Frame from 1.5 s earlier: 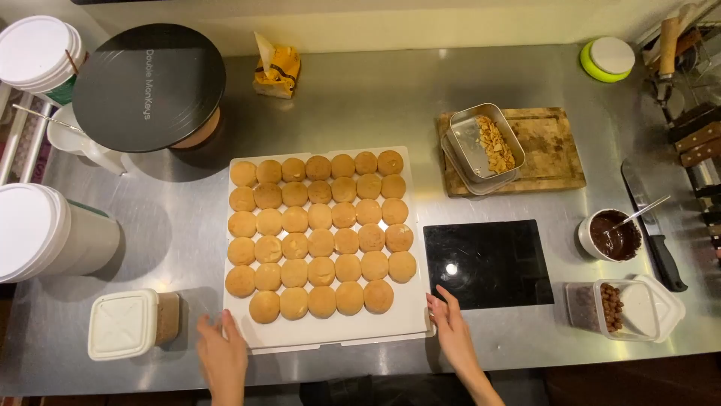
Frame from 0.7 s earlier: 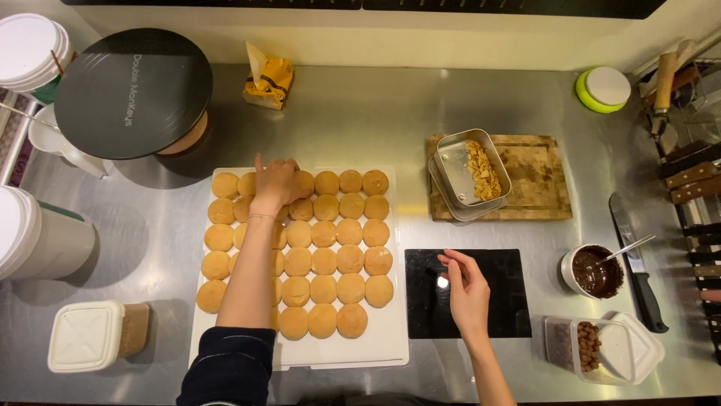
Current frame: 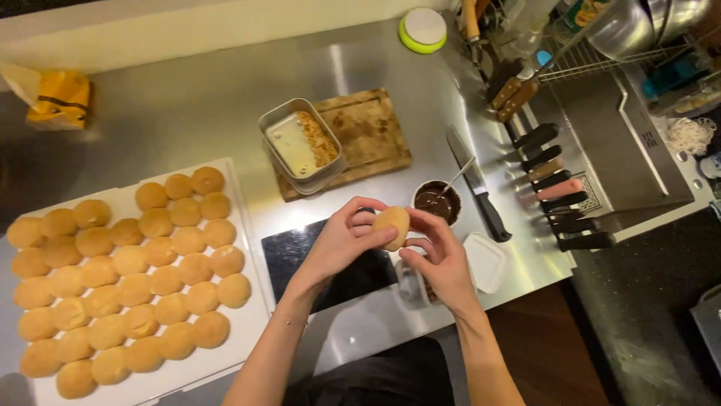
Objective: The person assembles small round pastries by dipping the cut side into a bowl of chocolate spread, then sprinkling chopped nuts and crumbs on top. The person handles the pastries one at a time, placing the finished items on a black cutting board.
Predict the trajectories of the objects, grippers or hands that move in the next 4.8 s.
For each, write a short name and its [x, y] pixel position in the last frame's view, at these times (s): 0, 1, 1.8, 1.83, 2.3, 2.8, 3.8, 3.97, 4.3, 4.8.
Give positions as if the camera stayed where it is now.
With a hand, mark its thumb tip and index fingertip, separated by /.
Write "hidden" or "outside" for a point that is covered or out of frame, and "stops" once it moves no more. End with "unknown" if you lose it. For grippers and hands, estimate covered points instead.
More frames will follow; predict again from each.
round golden pastry: [391, 227] [450, 199] [432, 204] [433, 204] [456, 193] [480, 213] [325, 262] stops
metal spoon: [455, 177] [430, 171] [420, 174] [420, 174] [413, 169] stops
left hand: [397, 238]/[387, 208] [437, 167]/[439, 157] [424, 166]/[424, 156] [422, 165]/[422, 155] [392, 174]/[370, 164] [505, 240]/[446, 186] [338, 286]/[292, 264] [346, 291]/[332, 279] [349, 291]/[343, 281] [326, 273]/[319, 261]
right hand: [398, 251]/[412, 209] [445, 217]/[449, 189] [437, 217]/[435, 195] [438, 216]/[436, 194] [455, 201]/[462, 182] [461, 228]/[499, 203] [434, 275]/[435, 268] [427, 279]/[431, 265] [346, 294]/[343, 281] [342, 265]/[340, 253]

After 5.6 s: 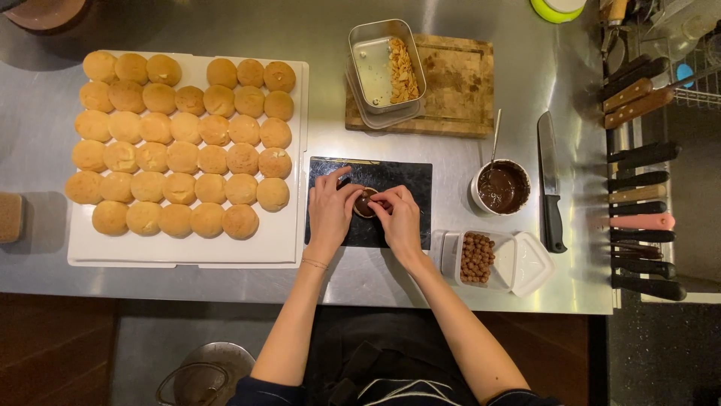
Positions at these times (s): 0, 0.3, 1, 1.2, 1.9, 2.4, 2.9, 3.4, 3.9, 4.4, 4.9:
left hand: [360, 192]/[363, 191] [362, 192]/[362, 191] [365, 193]/[365, 193] [363, 193]/[364, 192] [389, 218]/[389, 207] [449, 252]/[448, 236] [363, 210]/[360, 206] [362, 203]/[360, 199] [361, 207]/[360, 203] [392, 214]/[390, 205] [461, 251]/[467, 255]
right hand: [371, 205]/[373, 200] [380, 198]/[386, 190] [375, 198]/[376, 191] [390, 189]/[388, 181] [457, 244]/[459, 239] [452, 248]/[458, 238] [398, 209]/[400, 199] [382, 201]/[380, 197] [381, 203]/[379, 197] [460, 219]/[460, 211] [523, 262]/[531, 253]

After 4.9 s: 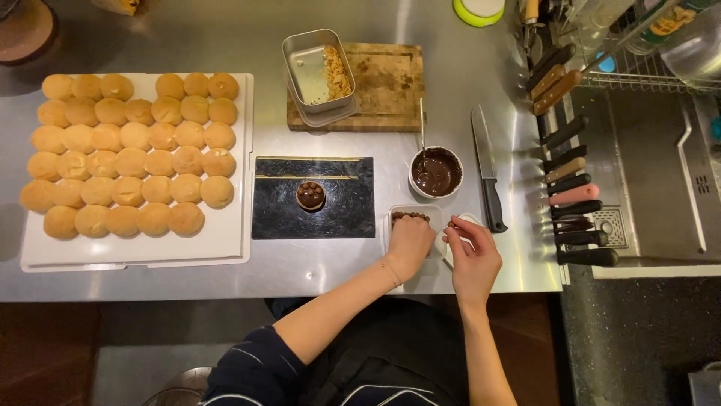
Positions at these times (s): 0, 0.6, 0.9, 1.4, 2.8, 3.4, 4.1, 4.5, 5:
left hand: [409, 237]/[414, 239] [385, 222]/[386, 208] [281, 204]/[275, 197] [287, 206]/[280, 198] [303, 200]/[300, 199] [312, 184]/[307, 184] [261, 135]/[264, 128] [265, 130]/[260, 119] [311, 200]/[297, 201]
right hand: [448, 230]/[453, 220] [413, 187]/[422, 176] [315, 207]/[315, 199] [308, 203]/[308, 201] [313, 201]/[316, 199] [304, 193]/[304, 187] [339, 181]/[344, 175] [330, 195]/[334, 188] [324, 200]/[327, 195]

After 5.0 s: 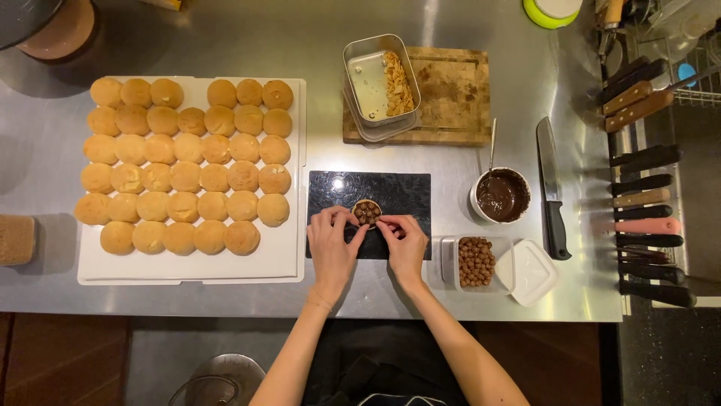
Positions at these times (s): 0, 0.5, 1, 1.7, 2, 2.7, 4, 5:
clear plastic tub of golden crumbs: [15, 240] [15, 240] [15, 240] outside [49, 254] [267, 311] [275, 257] [261, 262]
white square tub lid: outside outside outside outside [12, 241] [280, 299] [226, 235] [204, 243]
left hand: [367, 226]/[354, 228] [369, 225]/[357, 226] [337, 260]/[331, 215] outside [41, 264]/outside [241, 358]/[242, 270] [304, 287]/[226, 257] [287, 293]/[205, 267]
right hand: [378, 224]/[381, 218] [377, 223]/[377, 220] [411, 220]/[370, 205] [179, 219]/[170, 223] [8, 297]/[47, 225] [244, 337]/[277, 240] [367, 222]/[363, 217] [363, 214]/[359, 213]

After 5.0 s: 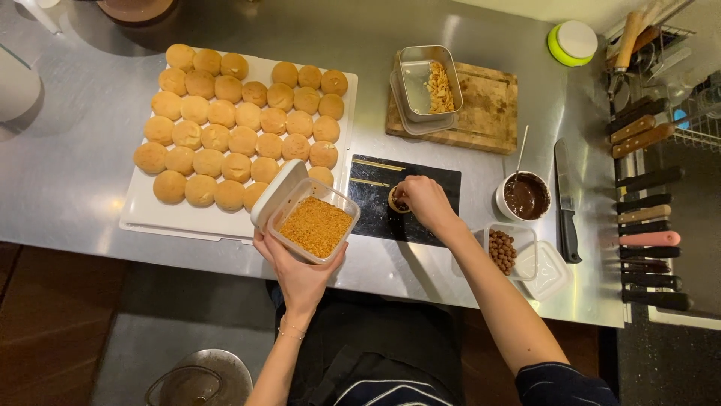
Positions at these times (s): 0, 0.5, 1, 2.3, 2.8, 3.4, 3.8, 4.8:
round golden pastry: [400, 198] [400, 198] [400, 198] [400, 198] [400, 198] [400, 198] [399, 199] [366, 171]
clear plastic tub of golden crumbs: [314, 224] [316, 227] [319, 224] [355, 216] [344, 210] [219, 209] [188, 203] [61, 142]
white square tub lid: [277, 192] [280, 195] [282, 192] [330, 186] [312, 182] [162, 196] [131, 199] [26, 144]
left hand: [347, 247]/[276, 212] [348, 249]/[279, 217] [352, 248]/[282, 213] [378, 243]/[324, 203] [368, 238]/[307, 201] [261, 222]/[169, 211] [235, 212]/[141, 211] [99, 144]/[15, 144]
right hand: [403, 199]/[399, 198] [402, 188]/[400, 186] [410, 191]/[408, 188] [369, 226]/[363, 218] [381, 206]/[378, 201] [405, 208]/[421, 182] [387, 209]/[413, 175] [361, 181]/[404, 161]

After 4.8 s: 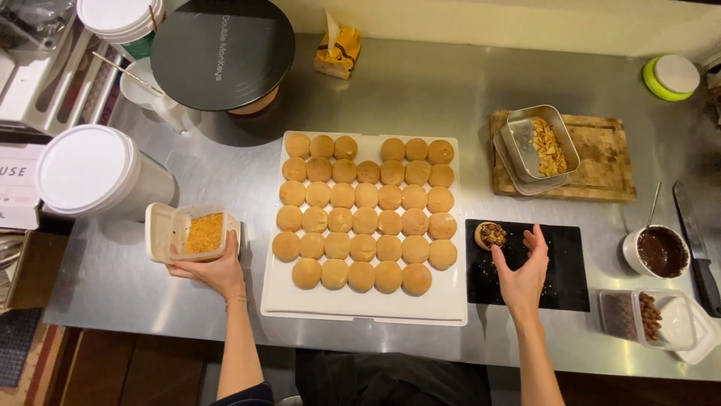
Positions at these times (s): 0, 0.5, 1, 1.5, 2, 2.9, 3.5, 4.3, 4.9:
round golden pastry: [319, 169] [319, 169] [319, 169] [319, 169] [319, 169] [315, 156] [574, 287] [694, 249] [638, 244]
metal spoon: [653, 208] [653, 208] [653, 208] [653, 208] [653, 208] [653, 208] [653, 208] [639, 200] hidden
left hand: [235, 231]/[173, 244] [218, 251]/[170, 239] [166, 219]/[183, 216] [319, 169]/[304, 151] [328, 178]/[305, 145] [326, 167]/[305, 146] [581, 289]/[569, 276] [659, 197]/[629, 180] [698, 211]/[698, 209]
right hand: [492, 250]/[537, 227] [454, 244]/[501, 223] [545, 260]/[540, 249] [526, 268]/[509, 274] [530, 277]/[516, 275] [522, 283]/[506, 277] [572, 318]/[602, 271] [685, 264]/[701, 236] [637, 255]/[648, 237]

